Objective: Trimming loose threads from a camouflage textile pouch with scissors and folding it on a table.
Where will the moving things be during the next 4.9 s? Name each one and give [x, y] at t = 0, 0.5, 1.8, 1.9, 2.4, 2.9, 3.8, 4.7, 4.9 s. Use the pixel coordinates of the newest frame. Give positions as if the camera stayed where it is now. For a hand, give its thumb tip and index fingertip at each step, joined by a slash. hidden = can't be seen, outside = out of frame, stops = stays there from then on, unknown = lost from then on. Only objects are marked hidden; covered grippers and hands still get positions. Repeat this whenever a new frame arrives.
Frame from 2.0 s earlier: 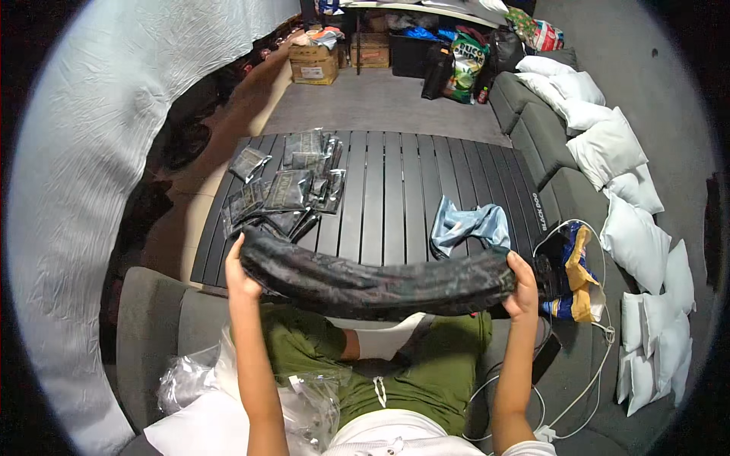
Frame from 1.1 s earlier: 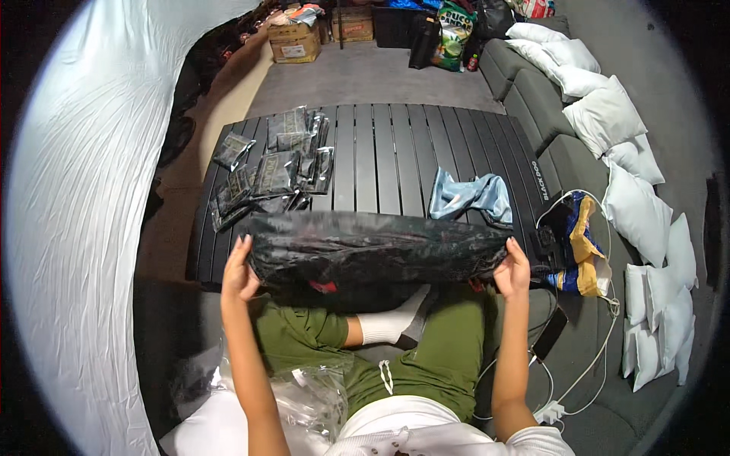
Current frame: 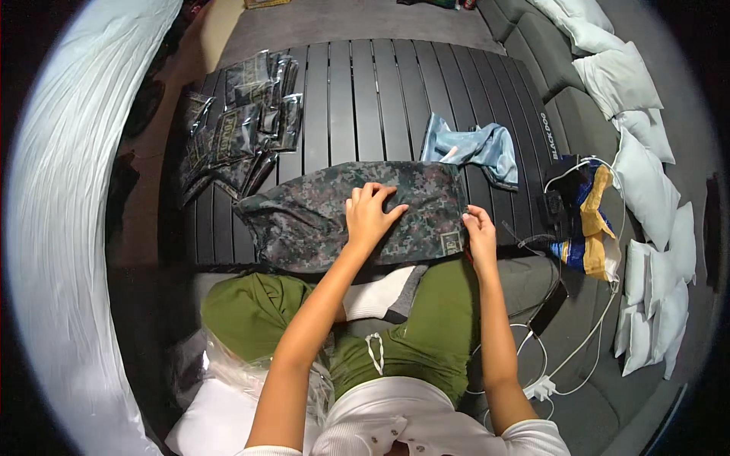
red-handled thread snips: hidden [472, 242] [403, 217] [403, 217] [399, 218] [400, 217] [480, 224] [462, 196] hidden
left hand: [403, 207]/[391, 189] [400, 227]/[407, 215] [390, 195]/[391, 191] [390, 195]/[391, 191] [389, 192]/[392, 190] [392, 194]/[394, 192] [197, 241]/[190, 225] [256, 227]/[247, 227] [243, 216]/[244, 217]
right hand: [465, 216]/[465, 210] [470, 248]/[479, 229] [399, 222]/[418, 219] [399, 221]/[417, 218] [395, 222]/[414, 219] [396, 218]/[414, 217] [477, 215]/[481, 221] [447, 192]/[448, 189] [445, 190]/[451, 195]

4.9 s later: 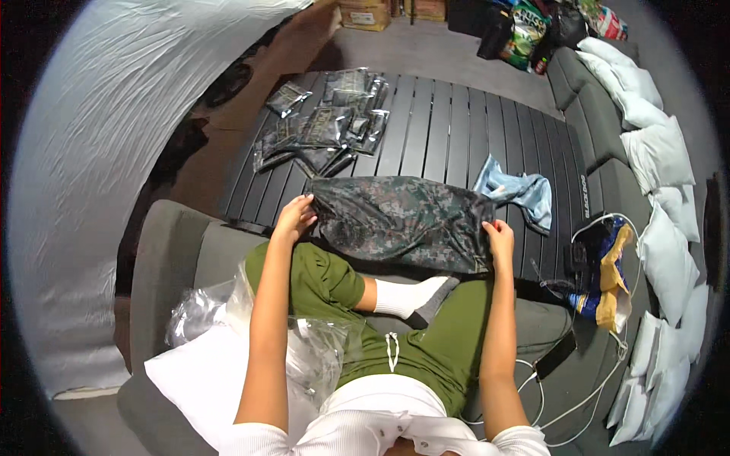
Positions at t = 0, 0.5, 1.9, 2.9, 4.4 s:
camouflage fabric pouch: [401, 222] [425, 240] [460, 284] [459, 280] [458, 292]
red-handled thread snips: hidden hidden [518, 304] [474, 308] [457, 351]
left hand: [311, 195]/[311, 198] [338, 196]/[340, 198] [432, 325]/[437, 284] [428, 331]/[436, 293] [429, 349]/[437, 338]
right hand: [487, 223]/[491, 229] [531, 233]/[536, 238] [483, 309]/[492, 299] [447, 309]/[452, 308] [439, 362]/[464, 351]

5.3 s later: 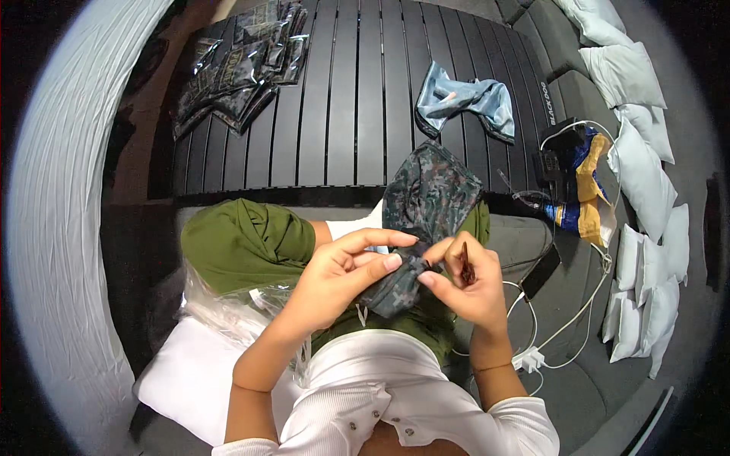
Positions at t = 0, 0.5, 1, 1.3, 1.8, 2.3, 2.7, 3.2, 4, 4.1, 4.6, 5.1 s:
camouflage fabric pouch: [422, 226] [427, 227] [419, 228] [405, 235] [402, 234] [417, 249] [418, 270] [421, 307] [369, 273] [375, 267] [380, 252] hidden
red-handled thread snips: [467, 267] [511, 212] [500, 201] [421, 255] [476, 205] [518, 199] [539, 209] [528, 203] [453, 222] [482, 212] [478, 181] [447, 212]
left hand: [395, 265]/[405, 240] [392, 263]/[406, 258] [389, 240]/[390, 272] [392, 254]/[367, 282] [394, 261]/[369, 285] [363, 284]/[319, 281] [337, 306]/[298, 299] [403, 342]/[384, 329] [385, 236]/[355, 254] [373, 238]/[346, 249] [362, 239]/[365, 234] unknown
right hand: [424, 277]/[463, 274] [472, 228]/[492, 238] [472, 213]/[486, 218] [414, 280]/[402, 260] [449, 232]/[434, 202] [510, 217]/[500, 222] [535, 230]/[524, 240] [509, 233]/[500, 204] [435, 248]/[434, 242] [466, 240]/[463, 238] [469, 184]/[466, 192] [412, 222]/[422, 190]

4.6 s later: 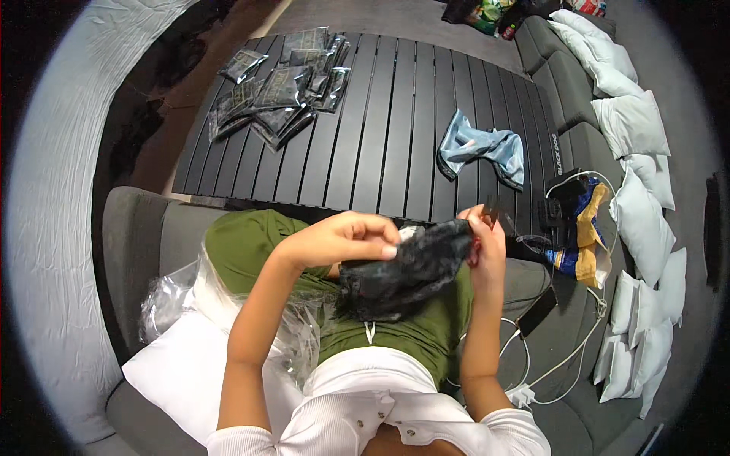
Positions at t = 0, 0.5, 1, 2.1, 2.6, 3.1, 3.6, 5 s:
camouflage fabric pouch: [399, 271] [452, 46] outside [387, 268] [401, 271] [390, 271] [390, 289] [474, 277]
red-handled thread snips: [488, 219] [460, 244] [460, 238] [493, 294] [493, 265] [497, 277] [545, 278] [545, 300]
left hand: [388, 256]/[390, 253] outside unknown
right hand: [480, 221]/[477, 228] [429, 249]/[440, 222] [464, 210]/[445, 205] [478, 303]/[482, 300] [475, 268]/[479, 266] [480, 280]/[481, 278] [537, 285]/[534, 282] [558, 284]/[540, 276]

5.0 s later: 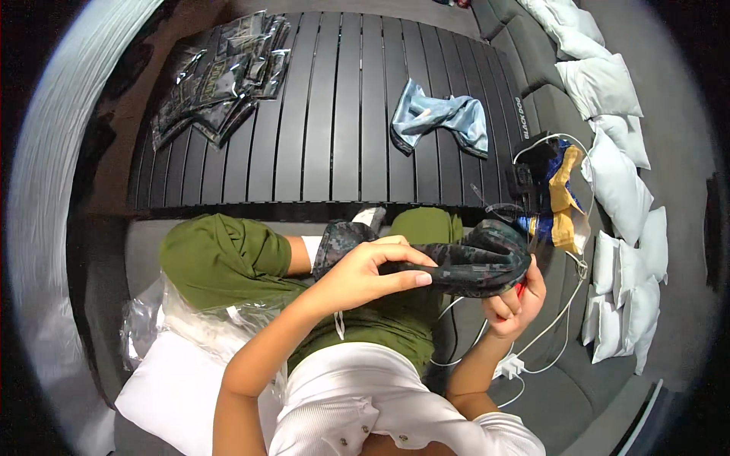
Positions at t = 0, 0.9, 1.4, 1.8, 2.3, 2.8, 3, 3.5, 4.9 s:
camouflage fabric pouch: [439, 262] [373, 243] [373, 279] [378, 278] [381, 285] [389, 309] [380, 283] [392, 297] [371, 266]
red-handled thread snips: [522, 279] [470, 282] [428, 320] [420, 320] [420, 327] [474, 318] [459, 309] [480, 280] [455, 288]
left hand: [423, 285]/[429, 270] [400, 287]/[400, 274] [388, 327]/[392, 308] [384, 332]/[393, 311] [381, 335]/[389, 318] [381, 337]/[391, 321] [391, 318]/[393, 306] [380, 314]/[379, 308] [375, 310]/[376, 295]
right hand: [535, 259]/[514, 254] [449, 292]/[465, 265] [412, 338]/[443, 301] [412, 338]/[441, 306] [414, 344]/[442, 311] [416, 339]/[444, 305] [402, 324]/[448, 306] [410, 298]/[453, 293] [460, 314]/[437, 280]

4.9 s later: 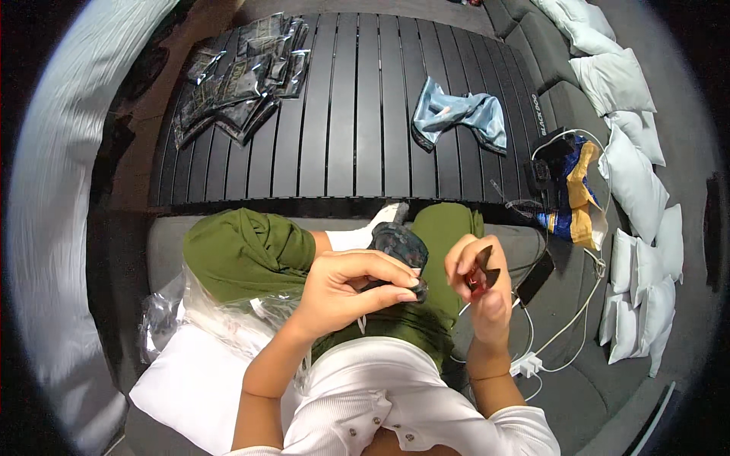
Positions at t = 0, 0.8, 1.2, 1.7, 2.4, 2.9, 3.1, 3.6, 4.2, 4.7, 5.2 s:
camouflage fabric pouch: [399, 253] [393, 246] [397, 251] [395, 254] [394, 256] [392, 259] [392, 259] [378, 273] [373, 281] [378, 285] [387, 279]
red-handled thread snips: [480, 274] [442, 291] [438, 296] [433, 297] [429, 294] [466, 292] [436, 295] [425, 274] [410, 259] [420, 265] [459, 265]
left hand: [402, 297]/[404, 281] [399, 289]/[404, 281] [397, 294]/[399, 286] [397, 298]/[394, 290] [392, 295]/[402, 284] [388, 293]/[390, 284] [385, 292]/[386, 284] [366, 253]/[376, 250] [371, 257]/[385, 249] [380, 261]/[391, 258] [382, 261]/[389, 264]
right hand: [486, 297]/[462, 267] [421, 308]/[447, 285] [419, 319]/[444, 290] [417, 321]/[443, 291] [414, 315]/[444, 286] [447, 316]/[459, 279] [418, 324]/[438, 285] [410, 285]/[432, 267] [396, 273]/[428, 266] [406, 280]/[439, 268] [445, 278]/[457, 261]

